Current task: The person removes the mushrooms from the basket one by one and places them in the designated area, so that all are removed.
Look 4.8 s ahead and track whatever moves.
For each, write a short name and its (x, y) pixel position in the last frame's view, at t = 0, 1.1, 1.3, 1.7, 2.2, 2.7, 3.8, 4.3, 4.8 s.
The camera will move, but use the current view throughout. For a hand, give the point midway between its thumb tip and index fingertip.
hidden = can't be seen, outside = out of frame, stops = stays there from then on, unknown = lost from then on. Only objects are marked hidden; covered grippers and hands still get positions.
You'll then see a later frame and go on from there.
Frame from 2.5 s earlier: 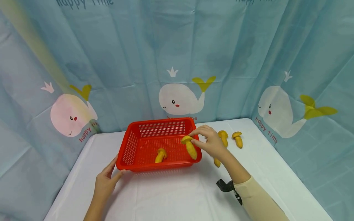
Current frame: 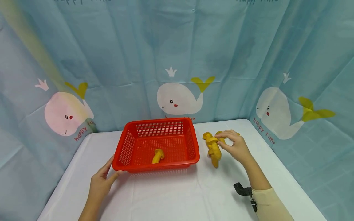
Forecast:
yellow mushroom: (215, 147) (224, 146) (225, 148) (225, 148) (227, 151) (228, 153) stops
right hand: (214, 140) (223, 140) (224, 141) (224, 142) (226, 145) stops

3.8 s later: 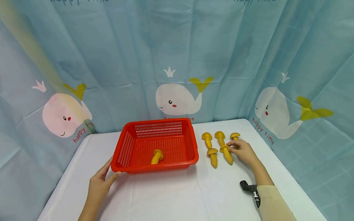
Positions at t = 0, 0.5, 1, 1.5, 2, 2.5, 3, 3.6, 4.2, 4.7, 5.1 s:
right hand: (226, 148) (226, 148) (226, 147) (227, 145) (225, 141) (221, 136) (208, 141) (197, 144) (170, 141) (149, 140) (145, 144)

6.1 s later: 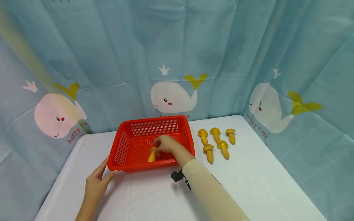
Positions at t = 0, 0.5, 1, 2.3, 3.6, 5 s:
yellow mushroom: (153, 155) (153, 155) (152, 154) (149, 149) (173, 152) (197, 152)
right hand: (149, 150) (151, 151) (150, 151) (146, 141) (171, 144) (195, 144)

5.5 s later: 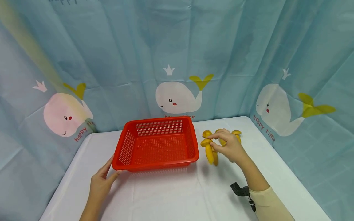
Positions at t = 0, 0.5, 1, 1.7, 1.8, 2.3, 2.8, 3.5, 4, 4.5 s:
yellow mushroom: (209, 150) (216, 147) (225, 146) (235, 145) (237, 145) (240, 149) (243, 152) stops
right hand: (207, 142) (215, 139) (224, 138) (234, 138) (236, 138) (239, 142) (241, 145) stops

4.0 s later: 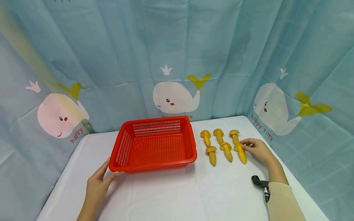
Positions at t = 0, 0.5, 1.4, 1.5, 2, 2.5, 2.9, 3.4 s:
right hand: (239, 146) (239, 146) (239, 144) (239, 143) (237, 143) (235, 140) (230, 137) (223, 137)

